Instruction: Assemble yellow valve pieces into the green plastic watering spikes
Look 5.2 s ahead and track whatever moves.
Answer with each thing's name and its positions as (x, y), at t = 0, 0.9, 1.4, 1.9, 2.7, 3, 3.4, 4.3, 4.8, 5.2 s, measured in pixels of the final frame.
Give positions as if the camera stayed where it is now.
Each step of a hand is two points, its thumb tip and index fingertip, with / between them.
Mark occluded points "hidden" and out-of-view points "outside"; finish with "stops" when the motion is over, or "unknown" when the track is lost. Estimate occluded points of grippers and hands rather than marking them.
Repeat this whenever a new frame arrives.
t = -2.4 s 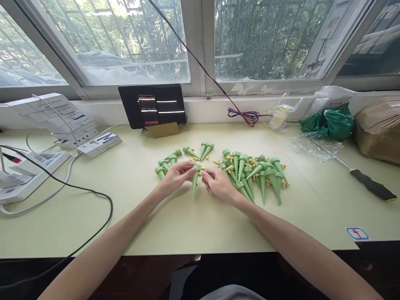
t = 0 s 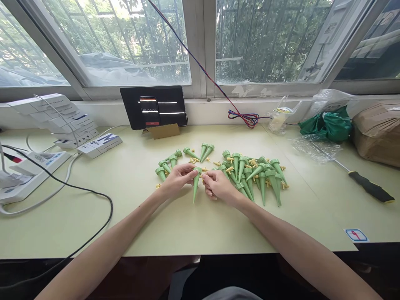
green watering spike: (196, 182) (195, 182) (196, 182) (196, 182) (186, 183) (186, 185) (188, 185) (195, 188) (199, 188) (196, 188)
yellow valve piece: (202, 175) (201, 176) (202, 176) (202, 176) hidden hidden hidden hidden hidden (201, 183)
left hand: (199, 173)/(200, 174) (198, 171)/(200, 174) (199, 172)/(200, 173) (200, 173)/(201, 174) (200, 174)/(201, 183) (201, 174)/(200, 184) (201, 172)/(201, 183) (201, 173)/(199, 180) stops

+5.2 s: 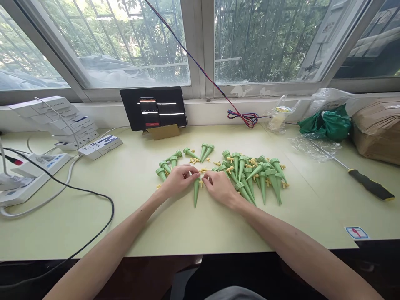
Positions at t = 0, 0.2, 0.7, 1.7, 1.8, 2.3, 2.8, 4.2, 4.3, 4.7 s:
left hand: (200, 174)/(199, 177) (197, 169)/(197, 175) (193, 164)/(192, 172) (201, 177)/(199, 178) (200, 176)/(198, 177) (199, 175)/(198, 177) (199, 176)/(198, 177) (197, 173)/(197, 176) (197, 173)/(197, 175) (198, 171)/(196, 172)
right hand: (203, 178)/(203, 183) (203, 176)/(204, 182) (209, 172)/(210, 182) (209, 172)/(202, 166) (209, 174)/(201, 166) (205, 175)/(197, 173) (205, 175)/(201, 177) (205, 173)/(200, 172) (204, 172)/(201, 173) (202, 174)/(201, 176)

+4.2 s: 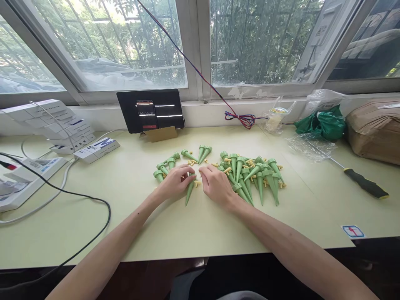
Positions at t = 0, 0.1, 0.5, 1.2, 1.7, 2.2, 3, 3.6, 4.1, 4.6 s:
yellow valve piece: (197, 184) (197, 184) (197, 179) stops
right hand: (203, 174)/(198, 174) (202, 174)/(199, 175) (200, 176)/(199, 178) (199, 176)/(198, 176) (201, 175)/(199, 176) (202, 175)/(200, 176) (199, 177)/(198, 176) (199, 178)/(198, 178) (197, 177)/(199, 180) (198, 177)/(201, 183)

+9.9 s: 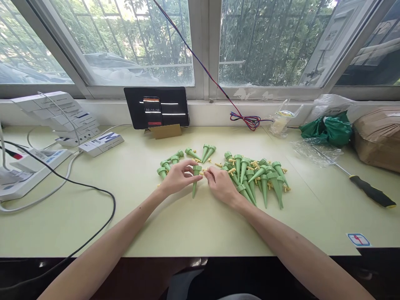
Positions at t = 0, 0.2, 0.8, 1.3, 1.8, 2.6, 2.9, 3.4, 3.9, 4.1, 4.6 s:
green watering spike: (196, 179) (196, 179) (197, 180) (197, 180) (197, 180) (197, 181) (198, 181) (202, 179) (235, 158) (241, 160) (249, 159)
yellow valve piece: (202, 173) (203, 173) (204, 174) (205, 175) (205, 175) (207, 177) (208, 178) (207, 173) (240, 151) hidden hidden
left hand: (203, 177)/(199, 168) (202, 176)/(199, 168) (204, 178)/(200, 169) (204, 178)/(200, 169) (204, 178)/(201, 170) (205, 180)/(203, 172) (205, 181)/(204, 172) (203, 172)/(201, 168) (198, 165)/(198, 170) stops
right hand: (206, 171)/(209, 180) (205, 174)/(205, 177) (207, 171)/(210, 180) (207, 171)/(208, 181) (207, 171)/(210, 182) (207, 171)/(209, 180) (207, 173)/(210, 181) (208, 168)/(212, 179) (243, 145)/(248, 158) (244, 144)/(250, 156) (251, 144)/(257, 154)

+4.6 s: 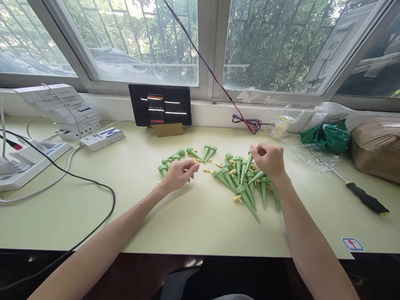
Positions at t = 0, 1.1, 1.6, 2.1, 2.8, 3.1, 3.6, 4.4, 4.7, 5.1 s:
green watering spike: (249, 161) (249, 171) stops
left hand: (200, 165)/(197, 174) (200, 166)/(198, 175) (200, 166)/(197, 175) (199, 173)/(198, 177) (200, 172)/(197, 180) (202, 174)/(196, 181) (203, 175)/(197, 183) (202, 174)/(195, 183) (200, 173)/(196, 181) (198, 167)/(198, 164)
right hand: (252, 147)/(258, 157) (246, 155)/(258, 163) (222, 164)/(228, 174) (193, 202)/(202, 211) (197, 193)/(201, 200) (207, 154)/(207, 153) (217, 151)/(214, 150) (219, 152)/(213, 150) (219, 153)/(213, 150) (213, 153)/(206, 152)

